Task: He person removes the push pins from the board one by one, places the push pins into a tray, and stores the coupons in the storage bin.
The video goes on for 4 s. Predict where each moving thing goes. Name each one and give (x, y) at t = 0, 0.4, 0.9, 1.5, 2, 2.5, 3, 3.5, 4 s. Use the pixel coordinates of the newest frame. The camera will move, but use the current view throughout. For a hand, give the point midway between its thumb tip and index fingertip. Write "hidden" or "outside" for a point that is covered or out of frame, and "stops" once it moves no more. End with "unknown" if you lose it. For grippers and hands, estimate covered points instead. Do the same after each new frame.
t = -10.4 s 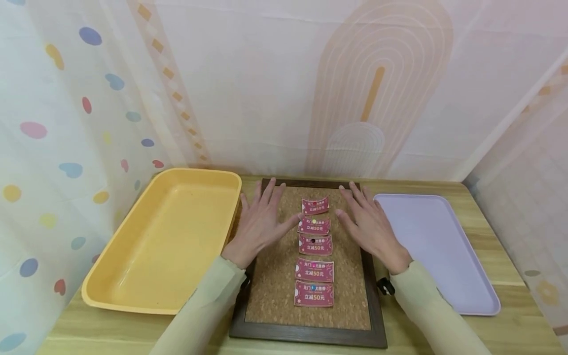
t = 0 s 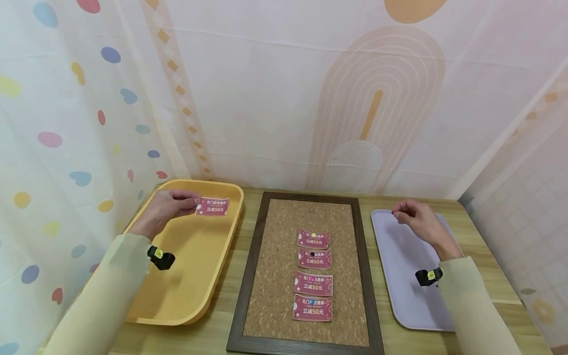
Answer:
pink coupon: (212, 206) (211, 209) (211, 212) (215, 220) stops
red push pin: (393, 213) (394, 217) (393, 222) (391, 226) (390, 225) hidden hidden hidden (391, 225)
left hand: (190, 200) (189, 204) (189, 207) (192, 213) (190, 213) (197, 198) (217, 199) (240, 208) (262, 219)
right hand: (379, 213) (380, 216) (380, 223) (378, 226) (378, 225) (371, 222) (359, 222) (341, 225) (325, 228)

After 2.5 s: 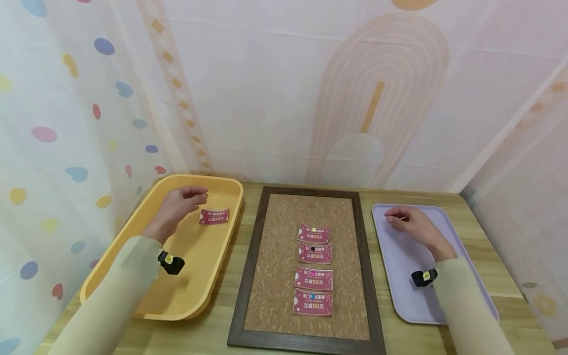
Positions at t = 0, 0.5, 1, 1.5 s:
left hand: (196, 194) (217, 195) (239, 204) (262, 215)
right hand: (372, 217) (360, 217) (341, 220) (326, 224)

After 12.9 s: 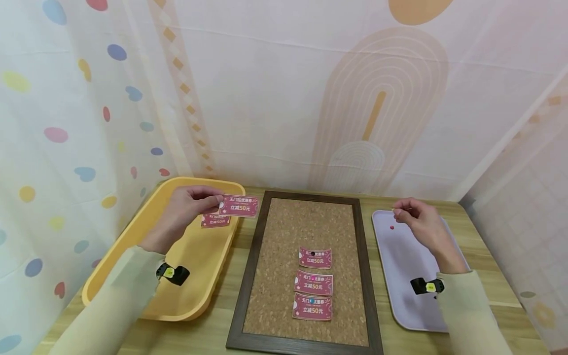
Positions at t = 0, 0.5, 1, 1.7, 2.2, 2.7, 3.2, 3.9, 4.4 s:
pink coupon: (238, 206) (228, 207) (218, 210) (213, 220) (210, 228) (210, 232) stops
yellow push pin: (393, 210) (402, 212) (408, 217) (404, 229) stops
left hand: (211, 197) (202, 198) (191, 202) (188, 213) (186, 220) (186, 224) (183, 216) (205, 206) (231, 215)
right hand: (380, 210) (388, 212) (393, 218) (391, 229) (388, 231) (387, 233) (387, 232) (375, 226) (359, 225)

